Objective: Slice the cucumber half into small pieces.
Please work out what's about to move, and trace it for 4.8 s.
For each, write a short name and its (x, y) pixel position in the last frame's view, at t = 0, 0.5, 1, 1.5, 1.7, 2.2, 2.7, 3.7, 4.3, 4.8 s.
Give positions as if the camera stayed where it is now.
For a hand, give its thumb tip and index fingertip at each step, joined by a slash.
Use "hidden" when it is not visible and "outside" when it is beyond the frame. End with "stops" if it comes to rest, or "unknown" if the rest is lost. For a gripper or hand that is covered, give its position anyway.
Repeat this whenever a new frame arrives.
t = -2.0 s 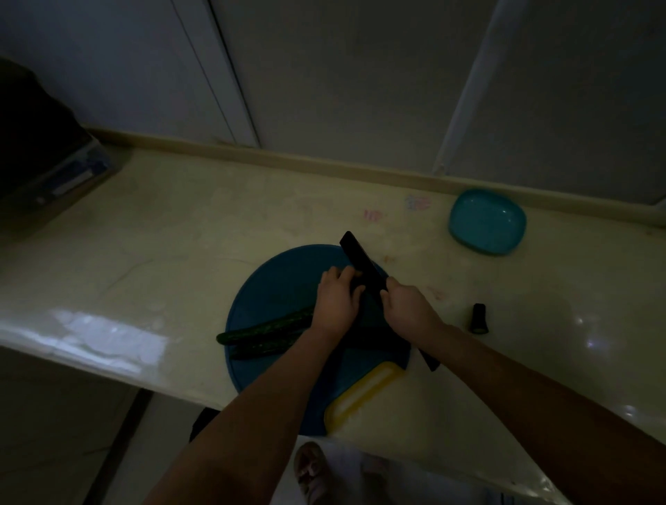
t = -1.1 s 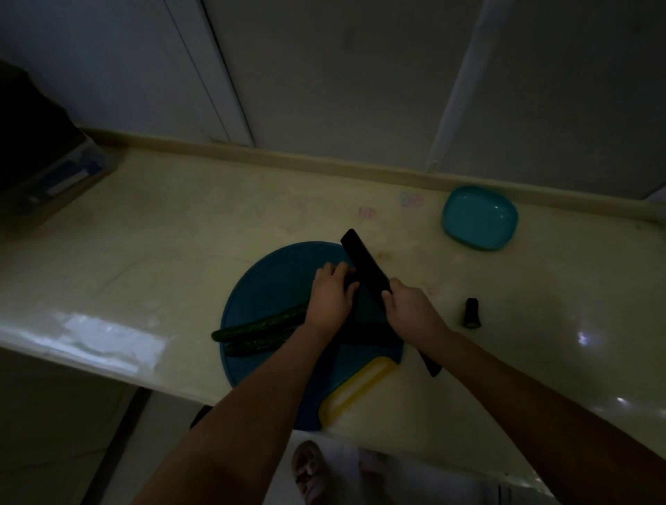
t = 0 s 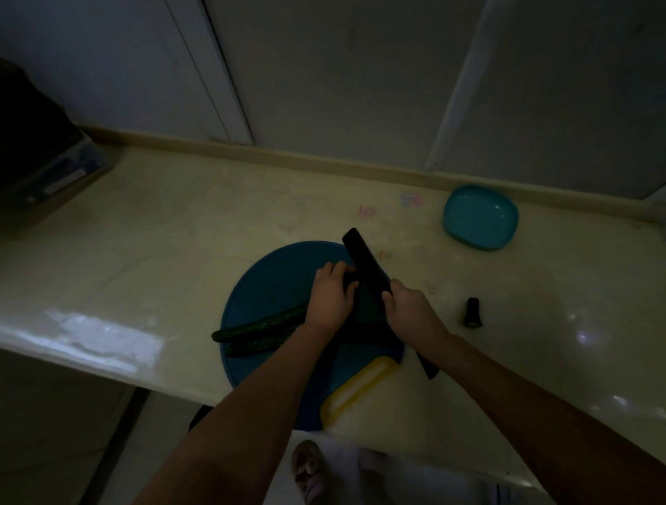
left hand: (354, 279)/(351, 270) (353, 279)/(350, 271) (349, 284)/(352, 268) (350, 283)/(350, 272) (349, 283)/(349, 273) (349, 283)/(349, 271) (349, 283)/(348, 272) (348, 283)/(347, 273) (344, 288)/(350, 268) (344, 289)/(347, 270)
right hand: (385, 292)/(389, 302) (382, 290)/(385, 300) (378, 290)/(381, 298) (382, 292)/(384, 301) (381, 293)/(383, 304) (372, 291)/(372, 300) (379, 298)/(380, 309) (374, 292)/(374, 302) (377, 297)/(380, 309) (376, 296)/(378, 308)

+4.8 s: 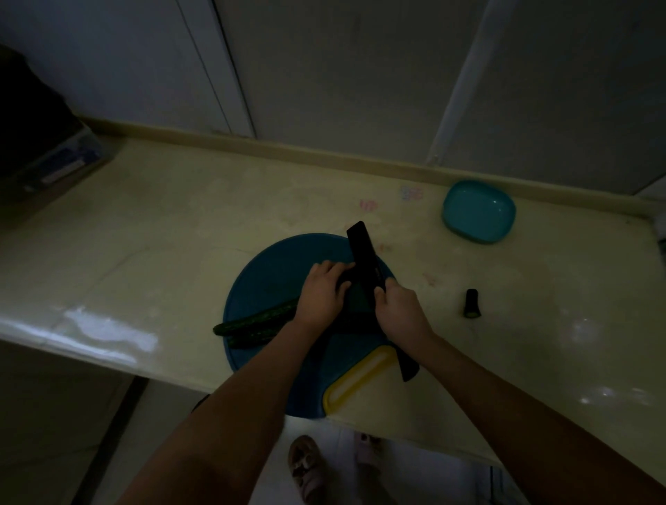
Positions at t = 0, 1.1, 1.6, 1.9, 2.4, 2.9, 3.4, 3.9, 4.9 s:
black kitchen knife: (370, 273) (368, 278) (367, 276) (365, 274) (361, 274) (365, 275) (363, 275) stops
right hand: (379, 286)/(380, 297) (377, 290)/(375, 299) (375, 288)/(373, 297) (373, 286)/(370, 294) (370, 290)/(368, 292) stops

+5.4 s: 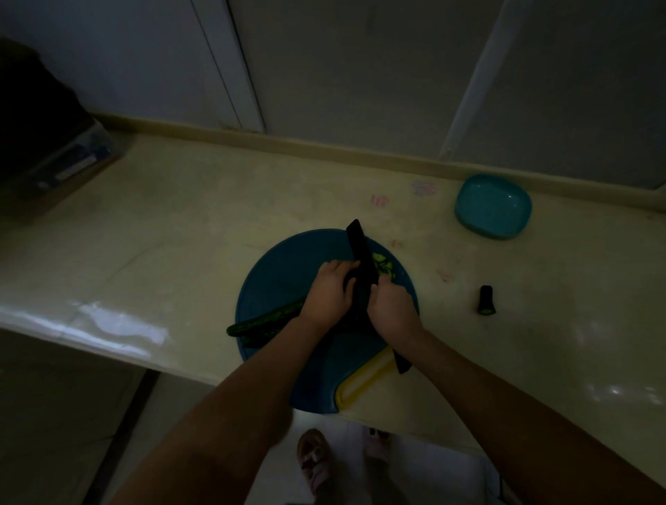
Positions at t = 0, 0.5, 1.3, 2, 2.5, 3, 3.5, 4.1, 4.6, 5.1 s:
right hand: (377, 284)/(376, 292) (381, 287)/(380, 296) (375, 285)/(374, 295) (379, 285)/(379, 294) (377, 287)/(376, 297) (367, 285)/(368, 292) (378, 289)/(378, 298) (376, 289)/(375, 299) (369, 290)/(369, 301) (375, 294)/(377, 307)

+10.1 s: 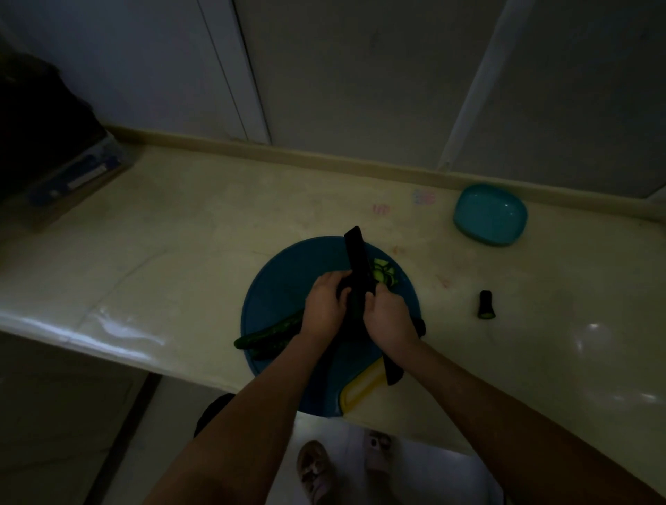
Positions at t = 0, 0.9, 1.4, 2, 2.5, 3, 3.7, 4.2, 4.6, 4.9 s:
black kitchen knife: (363, 277) (356, 278) (361, 283) (361, 283) (360, 285) (353, 279) (358, 285) (355, 285) (348, 279) (354, 285)
right hand: (371, 291)/(369, 301) (362, 292)/(362, 299) (368, 297)/(368, 304) (369, 298)/(369, 310) (367, 299)/(368, 309) (359, 294)/(359, 299) (367, 300)/(368, 308) (364, 299)/(365, 306) (356, 294)/(356, 297) (363, 297)/(364, 304)

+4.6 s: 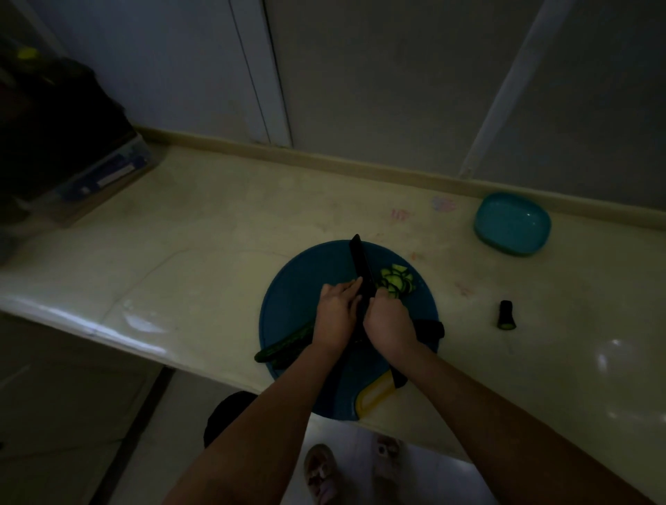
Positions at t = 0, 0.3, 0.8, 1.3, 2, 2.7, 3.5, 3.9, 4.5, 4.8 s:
right hand: (374, 298)/(374, 301) (381, 302)/(381, 309) (378, 302)/(381, 307) (377, 302)/(376, 307) (382, 305)/(383, 309) (380, 306)/(381, 313) (376, 305)/(378, 310) (369, 299)/(370, 298) (379, 300)/(381, 305) (379, 303)/(380, 309)

